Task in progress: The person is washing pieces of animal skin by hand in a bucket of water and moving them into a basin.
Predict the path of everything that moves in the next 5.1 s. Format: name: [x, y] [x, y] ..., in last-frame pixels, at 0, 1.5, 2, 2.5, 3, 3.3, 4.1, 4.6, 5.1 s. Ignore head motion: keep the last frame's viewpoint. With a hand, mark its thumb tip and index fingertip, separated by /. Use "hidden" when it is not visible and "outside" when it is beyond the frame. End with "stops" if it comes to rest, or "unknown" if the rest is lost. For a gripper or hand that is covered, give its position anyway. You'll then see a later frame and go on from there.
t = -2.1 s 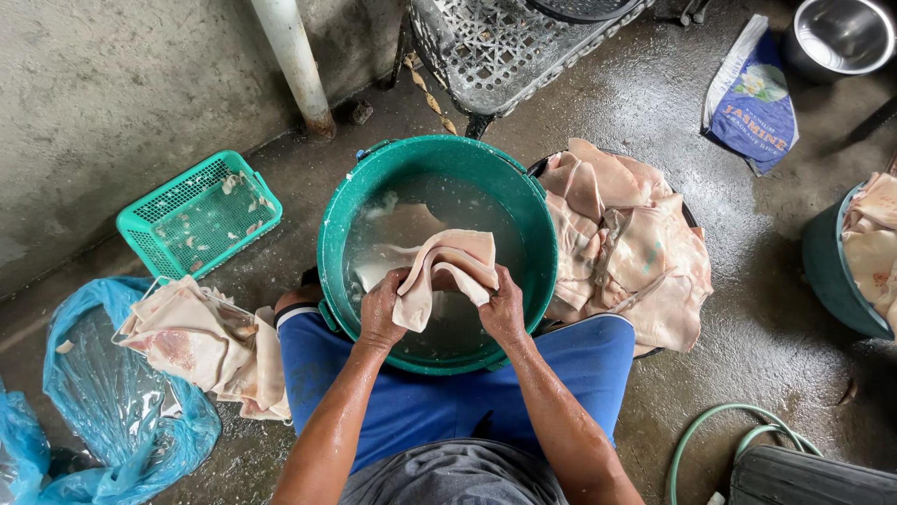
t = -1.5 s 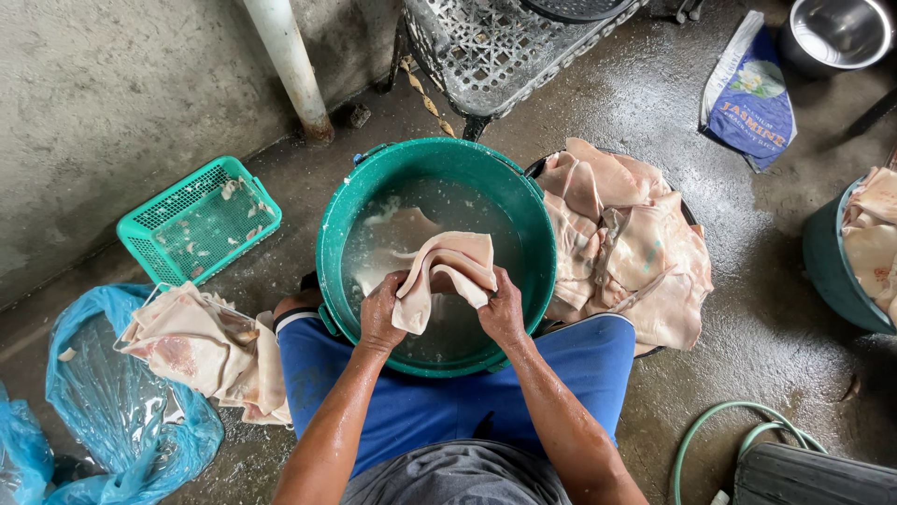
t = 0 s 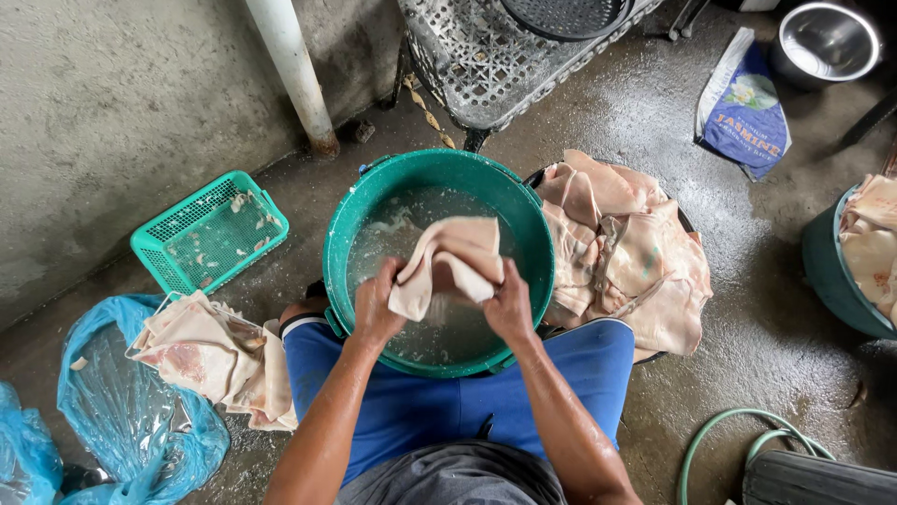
folded bundle of pale pink skin: [448, 261] [635, 203] [593, 221] [580, 233] [581, 222] stops
stack of pink skin sheets: hidden hidden hidden hidden hidden hidden hidden [432, 302] [419, 281]
left hand: [422, 285]/[407, 266] [609, 200]/[605, 179] [580, 230]/[562, 190] [578, 247]/[568, 213] [521, 210]/[516, 189] [438, 325]/[411, 274] [416, 327]/[407, 334] [393, 295]/[375, 313] [420, 307]/[375, 277]
right hand: [490, 294]/[487, 258] [642, 235]/[658, 224] [593, 244]/[616, 232] [573, 255]/[594, 243] [590, 221]/[587, 213] [459, 286]/[453, 278] [490, 324]/[497, 318] [477, 275]/[470, 271] [459, 259]/[433, 272]

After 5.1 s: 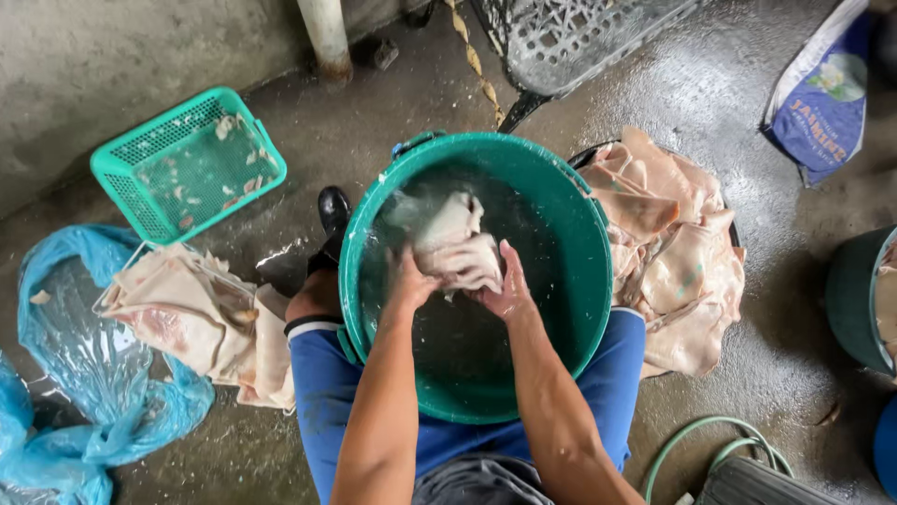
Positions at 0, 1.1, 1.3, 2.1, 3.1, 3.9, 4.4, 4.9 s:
stack of pink skin sheets: [454, 252] [453, 229] [451, 251] [513, 298] [479, 294] [487, 301] [489, 295] [455, 273]
left hand: [450, 278]/[404, 236] [439, 253]/[414, 222] [423, 232]/[405, 212] [506, 321]/[480, 264] [450, 290]/[444, 280] [475, 284]/[473, 286] [479, 306]/[469, 308] [436, 254]/[435, 259]
right hand: [505, 240]/[471, 245] [459, 262]/[455, 260] [483, 290]/[479, 283] [542, 338]/[540, 320] [497, 259]/[508, 249] [514, 277]/[507, 281] [511, 272]/[504, 278] [503, 282]/[507, 283]

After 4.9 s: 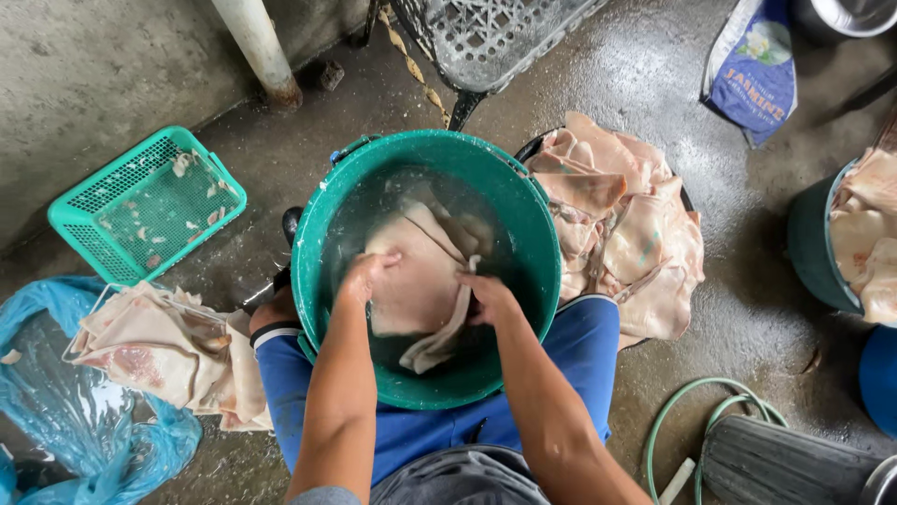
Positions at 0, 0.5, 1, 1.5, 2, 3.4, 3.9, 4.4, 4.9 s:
stack of pink skin sheets: [418, 274] [385, 267] [380, 272] [378, 269] [385, 269] [387, 265] [378, 255] [384, 258] [387, 270]
left hand: [395, 257]/[396, 263] [364, 250]/[356, 252] [359, 250]/[362, 247] [363, 250]/[360, 252] [361, 247]/[348, 248] [371, 266]/[351, 271] [358, 262]/[349, 265] [368, 274]/[351, 278] [362, 280]/[353, 277]
right hand: [464, 275]/[471, 276] [430, 290]/[435, 285] [449, 271]/[458, 260] [432, 281]/[431, 277] [469, 271]/[471, 273] [421, 290]/[427, 282] [432, 302]/[439, 291] stops

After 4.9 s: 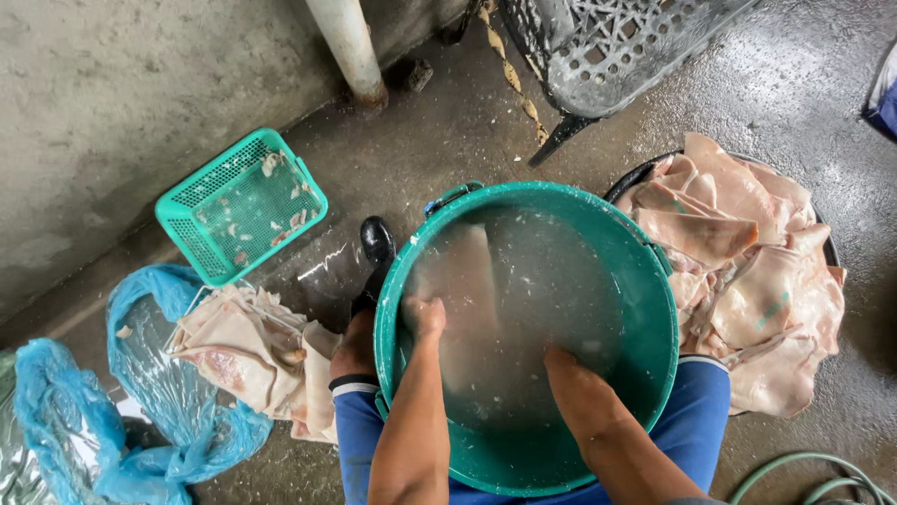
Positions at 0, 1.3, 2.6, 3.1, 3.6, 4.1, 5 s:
stack of pink skin sheets: [455, 295] [534, 308] [492, 320] [514, 311] [517, 360] [519, 368] [540, 402]
left hand: [430, 304]/[420, 298] [445, 323]/[434, 304] [459, 334]/[449, 321] [489, 335]/[468, 282] [509, 380]/[498, 344] [503, 380]/[507, 354] [509, 416]/[509, 391]
right hand: [506, 328]/[513, 313] [589, 318]/[602, 279] [504, 313]/[506, 299] [533, 314]/[539, 281] [541, 383]/[544, 358] [531, 386]/[528, 363] [566, 428]/[570, 409]

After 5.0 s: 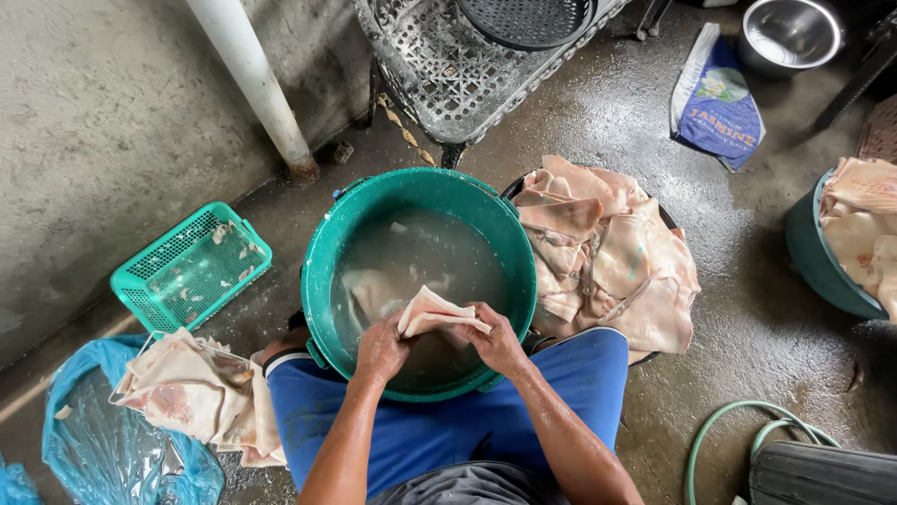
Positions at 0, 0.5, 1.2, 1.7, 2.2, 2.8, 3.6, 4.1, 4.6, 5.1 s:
stack of pink skin sheets: [439, 314] [438, 310] [437, 281] [441, 261] [443, 264] [448, 264] [651, 274] [596, 303] [609, 281] [598, 288]
left hand: [418, 335]/[415, 314] [422, 326]/[415, 310] [427, 303]/[411, 275] [427, 288]/[415, 258] [428, 298]/[418, 270] [440, 288]/[433, 264] [623, 255]/[639, 237] [584, 305]/[617, 297] [621, 282]/[633, 275] [408, 299]/[388, 285]
right hand: [459, 326]/[461, 314] [460, 322]/[462, 309] [457, 284]/[460, 268] [459, 265]/[465, 255] [463, 275]/[471, 267] [471, 269]/[477, 254] [657, 300]/[669, 295] [593, 328]/[622, 326] [591, 316]/[615, 305] [441, 284]/[460, 257]

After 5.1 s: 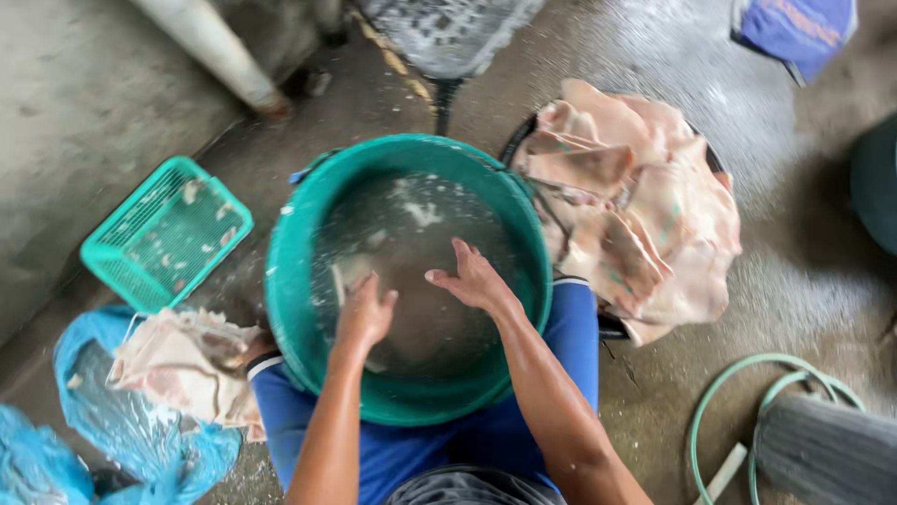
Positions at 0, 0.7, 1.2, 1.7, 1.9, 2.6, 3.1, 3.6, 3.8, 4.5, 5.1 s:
pale skin pieces with red patch: [362, 278] [403, 296] [418, 315] [418, 296] [370, 299] [367, 273] [396, 271] [382, 269] [380, 267] [372, 245] [366, 258]
left hand: [396, 290]/[375, 271] [390, 326]/[367, 300] [415, 316]/[394, 280] [414, 277]/[375, 276] [385, 258]/[352, 263] [403, 325]/[357, 301] [364, 272]/[363, 258] [357, 275]/[346, 246] [365, 271]/[367, 256] [372, 255]/[364, 244] [350, 241]/[345, 225]
right hand: [432, 281]/[455, 243] [429, 291]/[433, 276] [427, 301]/[415, 283] [422, 284]/[417, 268] [397, 264]/[385, 265] [443, 268]/[441, 266] [452, 257]/[458, 249] [382, 264]/[397, 267] [389, 262]/[413, 249] [368, 270]/[384, 231] [383, 273]/[389, 250]

